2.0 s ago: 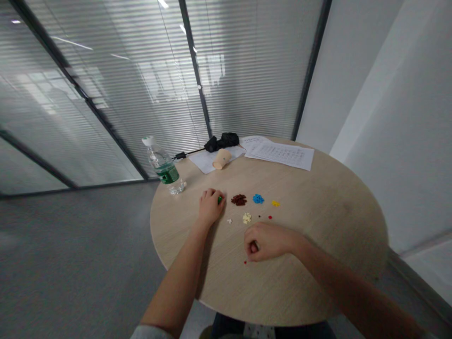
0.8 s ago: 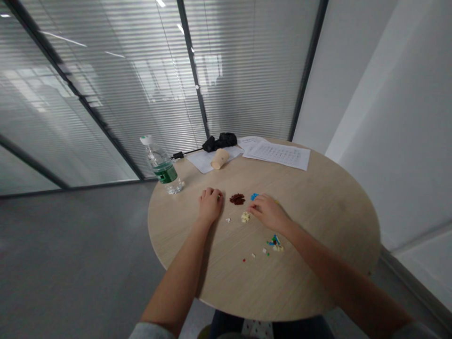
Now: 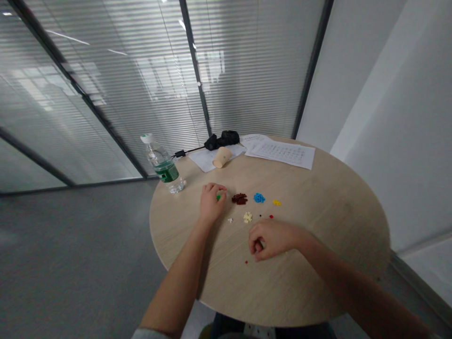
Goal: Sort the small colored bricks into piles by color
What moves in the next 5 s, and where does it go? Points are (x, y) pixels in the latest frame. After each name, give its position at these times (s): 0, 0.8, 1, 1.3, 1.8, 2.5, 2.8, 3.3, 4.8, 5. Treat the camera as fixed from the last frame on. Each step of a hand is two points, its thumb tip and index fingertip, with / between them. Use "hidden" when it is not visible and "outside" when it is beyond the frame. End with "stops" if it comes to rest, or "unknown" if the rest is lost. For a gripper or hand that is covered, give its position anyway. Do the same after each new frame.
small white brick: hidden (252, 247) (248, 223) (247, 218) (239, 211) (231, 216) (231, 219) hidden hidden hidden
small cream brick: (256, 256) (256, 256) (256, 256) (256, 256) (256, 256) (256, 256) (256, 256) (256, 256) (250, 211) hidden
left hand: (223, 192)/(226, 191) (237, 200)/(238, 204) (244, 212)/(242, 217) (249, 218)/(248, 223) (238, 211)/(238, 214) (231, 215)/(229, 220) (229, 209)/(227, 213) (232, 213)/(228, 221) (235, 216)/(241, 218) (244, 224)/(249, 226)
right hand: (258, 258)/(255, 259) (253, 250)/(253, 250) (250, 227)/(249, 227) (249, 220)/(249, 217) (250, 217)/(245, 209) (251, 217)/(247, 214) (251, 216)/(247, 214) (251, 219)/(248, 219) (249, 213)/(250, 215) (251, 211)/(250, 215)

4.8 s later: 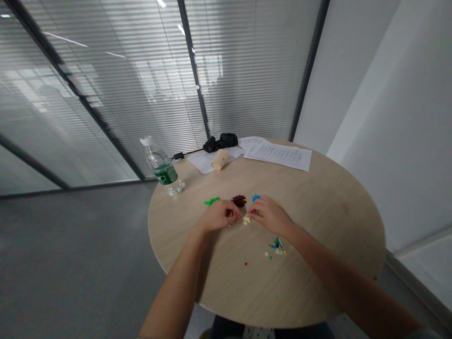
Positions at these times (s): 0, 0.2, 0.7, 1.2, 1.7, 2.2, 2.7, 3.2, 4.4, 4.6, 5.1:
small white brick: (266, 253) (266, 253) (266, 253) (267, 252) (252, 226) (234, 211) (227, 222) (228, 224) hidden hidden hidden
small green brick: (270, 245) (270, 245) (270, 245) (270, 245) (270, 245) (270, 245) (270, 245) (270, 245) (253, 213) (250, 214) (214, 198)
left hand: (234, 218)/(240, 220) (244, 226)/(248, 228) (262, 253)/(266, 252) (263, 254)/(265, 254) (246, 226)/(249, 228) (230, 213)/(232, 216) (220, 221)/(224, 222) (222, 224)/(222, 224) (248, 211)/(247, 219) (250, 212)/(247, 220) (215, 197)/(214, 199)
right hand: (248, 215)/(249, 217) (250, 213)/(249, 217) (253, 209)/(252, 211) (254, 207)/(254, 209) (258, 203)/(257, 204) (256, 205)/(255, 208) (258, 220)/(256, 223) (274, 241)/(272, 242) (253, 215)/(253, 216) (250, 215)/(251, 216) (264, 226)/(262, 227)

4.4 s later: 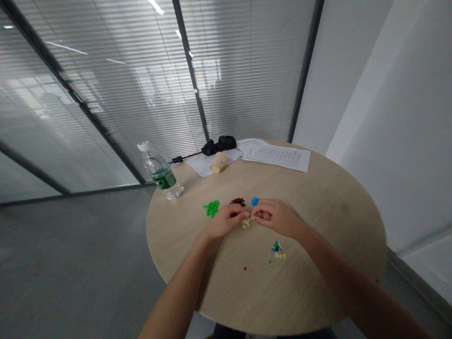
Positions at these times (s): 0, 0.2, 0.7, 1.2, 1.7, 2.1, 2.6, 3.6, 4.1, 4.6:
small green brick: (251, 217) (249, 217) (213, 201) hidden hidden hidden hidden hidden hidden hidden
small green brick: (277, 243) (277, 243) (277, 243) (277, 243) (274, 243) (258, 216) (251, 216) (213, 203) hidden hidden
left hand: (247, 214)/(246, 222) (249, 215)/(246, 224) (214, 200)/(213, 202) (213, 204)/(210, 206) (213, 205)/(210, 207) (238, 208)/(239, 212) (252, 217)/(251, 223) (213, 203)/(210, 206) (214, 203)/(209, 205) (215, 202)/(213, 204)
right hand: (252, 218)/(253, 219) (249, 218)/(250, 219) (263, 228)/(261, 230) (276, 243)/(273, 244) (276, 242)/(274, 246) (258, 216)/(257, 218) (252, 216)/(252, 218) (255, 212)/(249, 207) (270, 236)/(267, 236) (274, 254)/(273, 250)

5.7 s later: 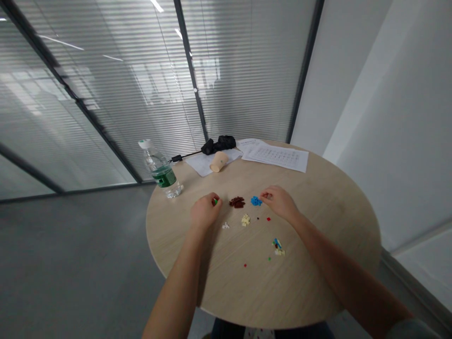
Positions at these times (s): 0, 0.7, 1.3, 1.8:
left hand: (219, 201)/(219, 202) (221, 200)/(221, 202) (274, 237)/(273, 237) (274, 242)/(277, 242)

